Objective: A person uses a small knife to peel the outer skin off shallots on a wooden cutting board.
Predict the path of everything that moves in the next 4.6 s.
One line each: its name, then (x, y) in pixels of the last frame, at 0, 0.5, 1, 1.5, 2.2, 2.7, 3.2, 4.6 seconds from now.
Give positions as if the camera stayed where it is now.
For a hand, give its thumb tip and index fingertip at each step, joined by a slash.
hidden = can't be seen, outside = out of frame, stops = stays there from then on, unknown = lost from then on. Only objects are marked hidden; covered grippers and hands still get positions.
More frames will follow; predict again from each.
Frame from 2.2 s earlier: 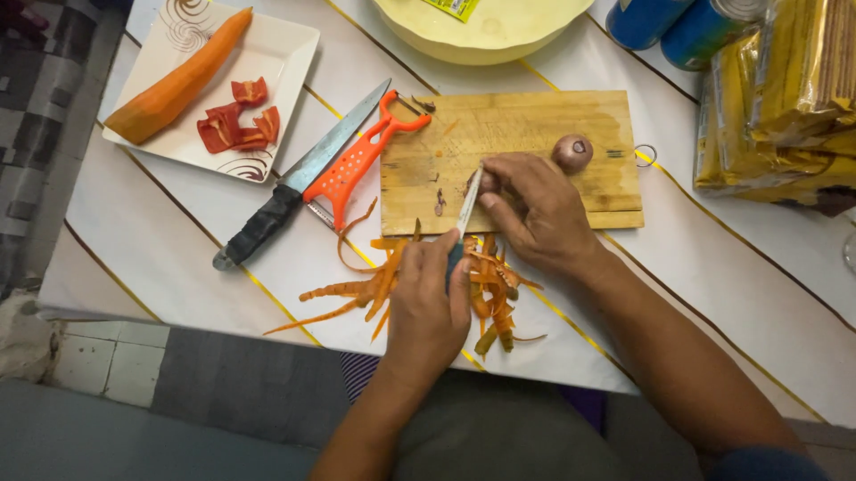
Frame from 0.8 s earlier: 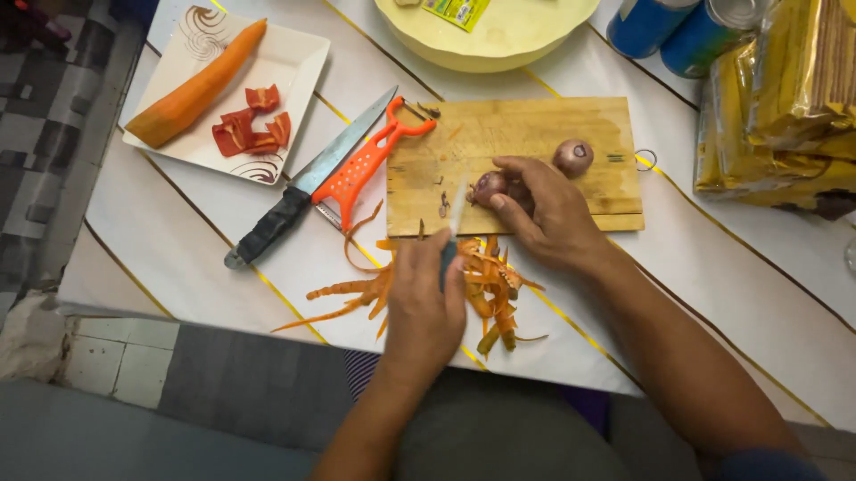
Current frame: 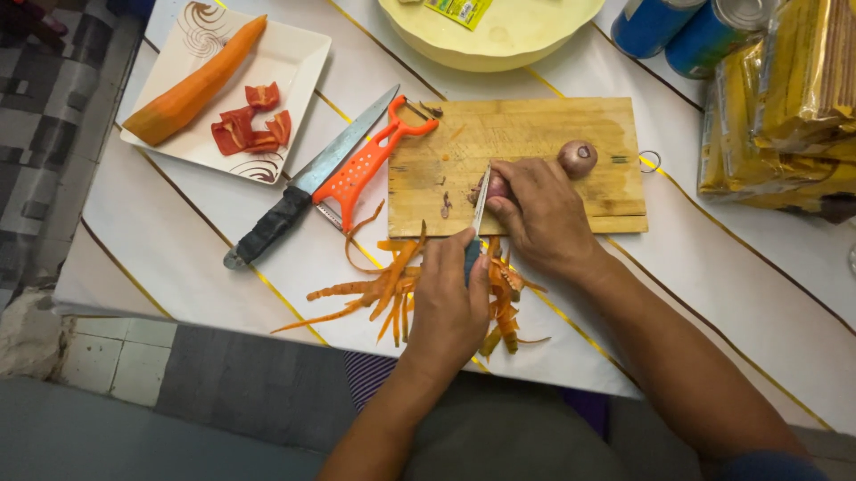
small blue-handled knife: (476, 230) (448, 232) (484, 233) (471, 231) (467, 238) (414, 245) (407, 272) (407, 272)
purple shallot: (496, 188) (503, 189) (501, 188) (502, 188) (500, 195) (496, 193) (502, 209) (516, 202)
left hand: (484, 257)/(473, 227) (456, 261)/(443, 229) (490, 264)/(478, 235) (472, 247)/(463, 223) (465, 254)/(460, 230) (410, 278)/(411, 251) (498, 234)/(501, 184) (470, 224)/(477, 198)
right hand: (488, 200)/(491, 165) (502, 196)/(499, 162) (501, 195)/(498, 170) (499, 195)/(497, 168) (502, 204)/(496, 170) (494, 208)/(489, 197) (516, 212)/(512, 200) (525, 210)/(520, 180)

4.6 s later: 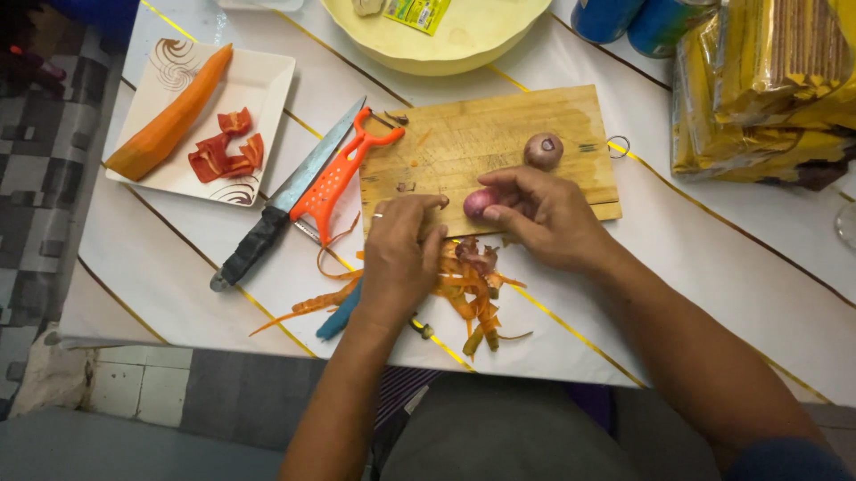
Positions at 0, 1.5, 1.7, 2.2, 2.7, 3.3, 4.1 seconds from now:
small blue-handled knife: (354, 297) (354, 297) (354, 297) (333, 241) stops
purple shallot: (481, 204) (499, 190) (499, 191) (498, 193) (496, 192) (489, 193) (483, 189)
left hand: (441, 229)/(443, 205) (432, 235)/(429, 201) (442, 251)/(441, 237) (372, 252)/(373, 251) (440, 263)/(426, 221) (424, 259)/(424, 259) (351, 238)/(354, 216)
right hand: (490, 212)/(484, 183) (490, 206)/(499, 185) (492, 205)/(501, 184) (490, 207)/(499, 184) (489, 207)/(498, 185) (487, 215)/(503, 173) (475, 204)/(482, 179)

